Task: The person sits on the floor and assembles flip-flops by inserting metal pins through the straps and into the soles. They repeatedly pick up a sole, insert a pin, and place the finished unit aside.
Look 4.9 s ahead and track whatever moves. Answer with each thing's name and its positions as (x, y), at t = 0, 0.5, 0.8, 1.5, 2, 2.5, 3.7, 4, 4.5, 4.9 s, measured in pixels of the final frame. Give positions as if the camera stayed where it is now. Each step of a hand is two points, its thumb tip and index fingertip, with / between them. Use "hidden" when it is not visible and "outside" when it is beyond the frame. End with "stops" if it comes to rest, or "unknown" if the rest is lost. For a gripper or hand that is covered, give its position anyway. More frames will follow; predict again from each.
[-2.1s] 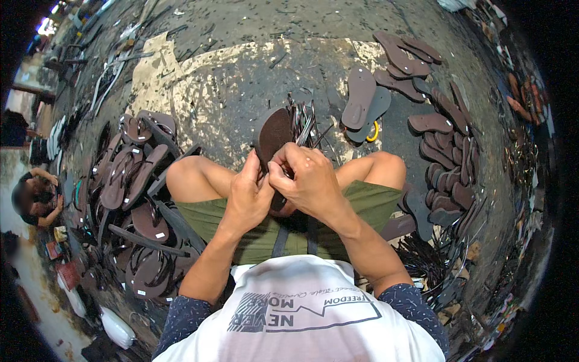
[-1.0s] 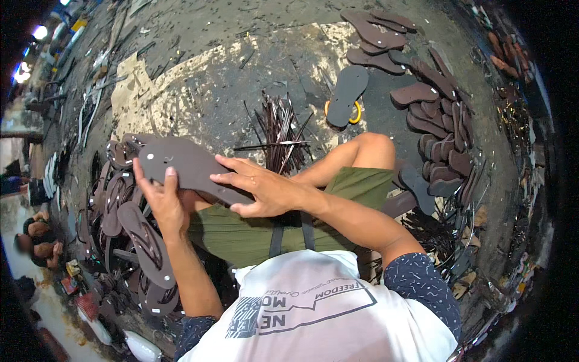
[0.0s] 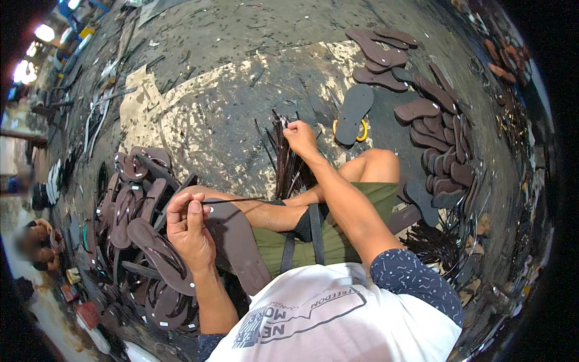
brown sole with round sticker: (233, 237) (233, 237) (233, 237) (233, 237) (241, 252) (233, 202) (251, 169) (262, 175) (277, 152) (291, 145)
glossy dark brown strap: (231, 200) (245, 186) (239, 187) (242, 187) (244, 192) (246, 198) (263, 171) (270, 178) (271, 133) (224, 182)
left hand: (190, 203)/(184, 193) (230, 188)/(222, 175) (231, 194)/(208, 172) (239, 193)/(226, 175) (223, 238)/(206, 216) (240, 203)/(234, 186) (255, 188)/(242, 156) (245, 181)/(244, 162) (217, 174)/(203, 159) (223, 175)/(224, 155)
right hand: (284, 128)/(289, 128) (263, 170)/(246, 158) (257, 180)/(248, 172) (248, 195)/(248, 185) (365, 348)/(352, 347) (257, 204)/(262, 195) (266, 174)/(270, 167) (270, 178)/(275, 168) (281, 152)/(268, 159) (282, 158)/(273, 166)

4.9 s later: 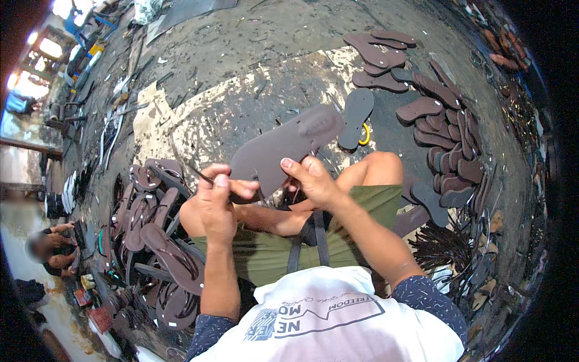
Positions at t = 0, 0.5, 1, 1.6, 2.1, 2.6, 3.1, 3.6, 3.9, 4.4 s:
brown sole with round sticker: (285, 149) (221, 173) (236, 185) (227, 182) (227, 179) (231, 181) (236, 173) (235, 173) (237, 171) (257, 186)
glossy dark brown strap: (226, 186) (245, 188) (272, 199) (254, 201) (253, 198) (258, 200) (265, 198) (268, 199) (270, 196) (273, 192)
left hand: (225, 179)/(226, 161) (215, 156)/(217, 143) (238, 177)/(232, 162) (245, 182)/(243, 174) (251, 186)/(249, 176) (254, 186)/(253, 177) (255, 181)/(250, 171) (254, 178)/(249, 169) (273, 189)/(228, 157) (270, 196)/(261, 170)
right hand: (282, 163)/(275, 171) (291, 183)/(295, 175) (259, 149)/(265, 144) (262, 172)/(262, 165) (255, 176)/(261, 169) (256, 174)/(259, 168) (256, 171)/(259, 164) (258, 169)/(261, 163) (255, 184)/(260, 173) (269, 183)/(275, 178)

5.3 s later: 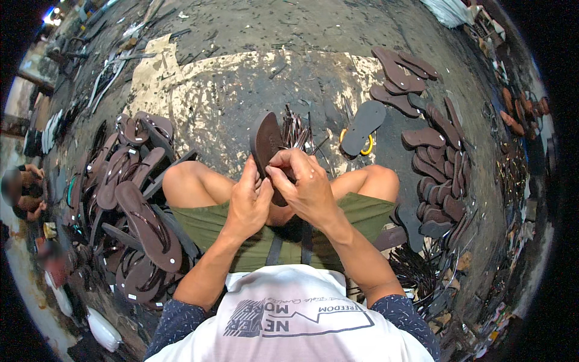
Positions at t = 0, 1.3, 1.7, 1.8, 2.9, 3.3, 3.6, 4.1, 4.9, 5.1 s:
brown sole with round sticker: (268, 152) (120, 161) hidden hidden hidden hidden hidden hidden hidden hidden
brown sole with gray underside: (363, 128) (363, 128) (237, 168) (210, 180) (210, 223) (210, 223) (210, 223) (210, 223) (223, 237) (218, 240)
glossy dark brown strap: hidden hidden hidden hidden (286, 157) (269, 159) (261, 157) (263, 166) (290, 220) (300, 239)
left hand: (269, 177)/(263, 155) (149, 203)/(155, 185) (185, 168)/(181, 151) (171, 170)/(158, 155) (273, 151)/(275, 140) (256, 159)/(258, 146) (249, 167)/(249, 152) (264, 175)/(261, 157) (205, 216)/(189, 187) (201, 228)/(194, 209)
right hand: (271, 172)/(278, 159) (335, 129)/(357, 117) (278, 168)/(270, 149) (269, 162)/(266, 155) (317, 136)/(320, 125) (284, 160)/(278, 150) (272, 167)/(268, 156) (280, 178)/(275, 166) (338, 334)/(326, 329) (364, 343)/(358, 346)

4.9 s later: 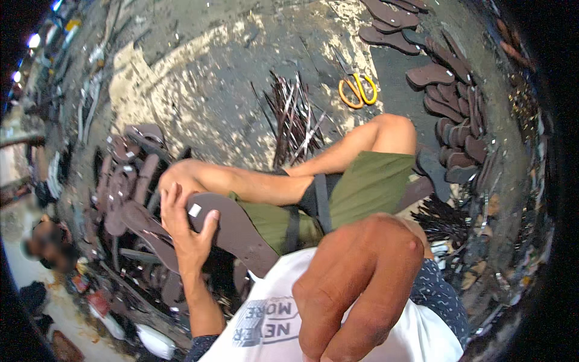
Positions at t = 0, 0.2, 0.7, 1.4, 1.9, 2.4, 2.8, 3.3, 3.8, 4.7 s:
brown sole with gray underside: (233, 233) (228, 238) (246, 174) (265, 142) (252, 152) (301, 118) (295, 127) (211, 162) (215, 170) (261, 138)
glossy dark brown strap: (286, 216) (300, 238) (252, 177) (273, 148) (265, 147) (269, 101) (273, 200) (262, 166) (246, 173) (259, 171)
left hand: (210, 215)/(185, 191) (208, 231)/(197, 212) (245, 184)/(237, 165) (266, 165)/(251, 131) (234, 156)/(231, 140) (239, 150)/(222, 129) (241, 150)/(243, 125) (198, 144)/(206, 126) (234, 162)/(230, 147) (280, 172)/(245, 125)
right hand: (352, 350)/(335, 352) (382, 359)/outside (264, 185)/(270, 175) (271, 153)/(276, 140) (265, 156)/(269, 143) (296, 122)/(281, 129) (295, 138)/(279, 147) (301, 148)/(308, 137) (252, 153)/(252, 144) (266, 173)/(270, 162)

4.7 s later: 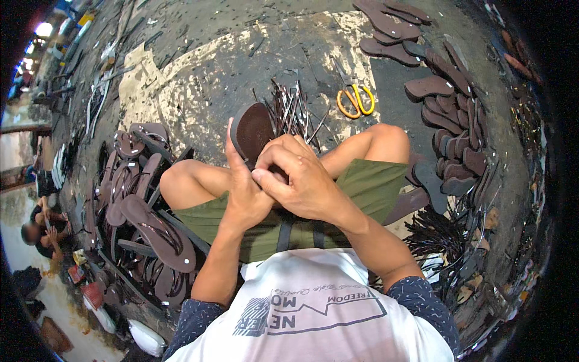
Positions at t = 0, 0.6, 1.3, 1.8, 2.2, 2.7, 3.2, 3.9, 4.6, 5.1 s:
brown sole with gray underside: (255, 140) (253, 151) (245, 143) (260, 154) (268, 167) (112, 183) (110, 209) (110, 245) stops
brown sole with white label: (429, 88) (429, 88) (429, 88) (429, 88) (429, 88) (429, 88) (369, 56) (217, 222) stops
glossy dark brown strap: (254, 172) (263, 171) (261, 149) (278, 150) (287, 155) hidden hidden hidden hidden hidden
glossy dark brown strap: hidden hidden hidden hidden hidden hidden hidden (299, 106) (266, 146) (252, 159)
left hand: (275, 174)/(243, 129) (257, 178)/(252, 154) (248, 163)/(241, 145) (231, 179)/(231, 167) (223, 186)/(211, 166) (127, 223)/(133, 203) (180, 194)/(168, 167) (183, 206)/(158, 190) (246, 143)/(243, 125) (237, 165)/(238, 147)
right hand: (259, 173)/(264, 164) (259, 176)/(265, 171) (271, 164)/(274, 139) (308, 148)/(311, 140) (321, 138)/(319, 131) (399, 76)/(406, 74) (375, 80)/(369, 75) (292, 100)/(301, 93) (291, 135)/(285, 116) (262, 167)/(256, 153)

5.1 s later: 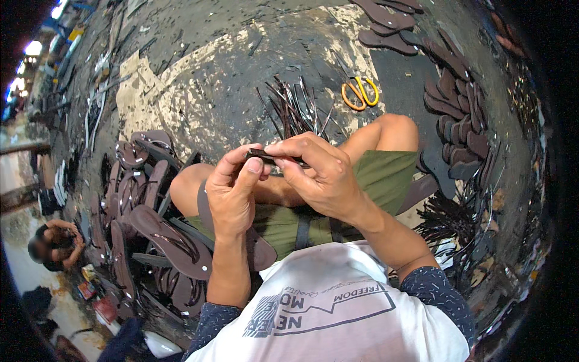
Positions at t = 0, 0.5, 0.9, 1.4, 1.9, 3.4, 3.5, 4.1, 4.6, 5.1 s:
brown sole with white label: (235, 231) (235, 231) (241, 225) (254, 204) (249, 170) (283, 117) (272, 118) (283, 120) (209, 139) (219, 153)
glossy dark brown strap: (270, 157) (252, 164) (343, 334) (288, 234) (259, 176) (299, 136) (318, 141) (266, 172) (249, 154) (277, 156)
left hand: (254, 164)/(253, 146) (251, 171)/(246, 156) (224, 201)/(201, 176) (233, 198)/(224, 181) (253, 176)/(243, 159) (267, 159)/(255, 136) (279, 170)/(275, 146) (205, 167)/(204, 147) (177, 128)/(187, 112) (201, 147)/(199, 132)
right hand: (282, 164)/(275, 150) (263, 174)/(258, 162) (358, 308)/(338, 315) (343, 255)/(331, 250) (265, 181)/(274, 172) (297, 120)/(289, 124) (288, 126)/(280, 129) (296, 122)/(282, 118) (314, 142)/(317, 134) (291, 105)/(300, 96)

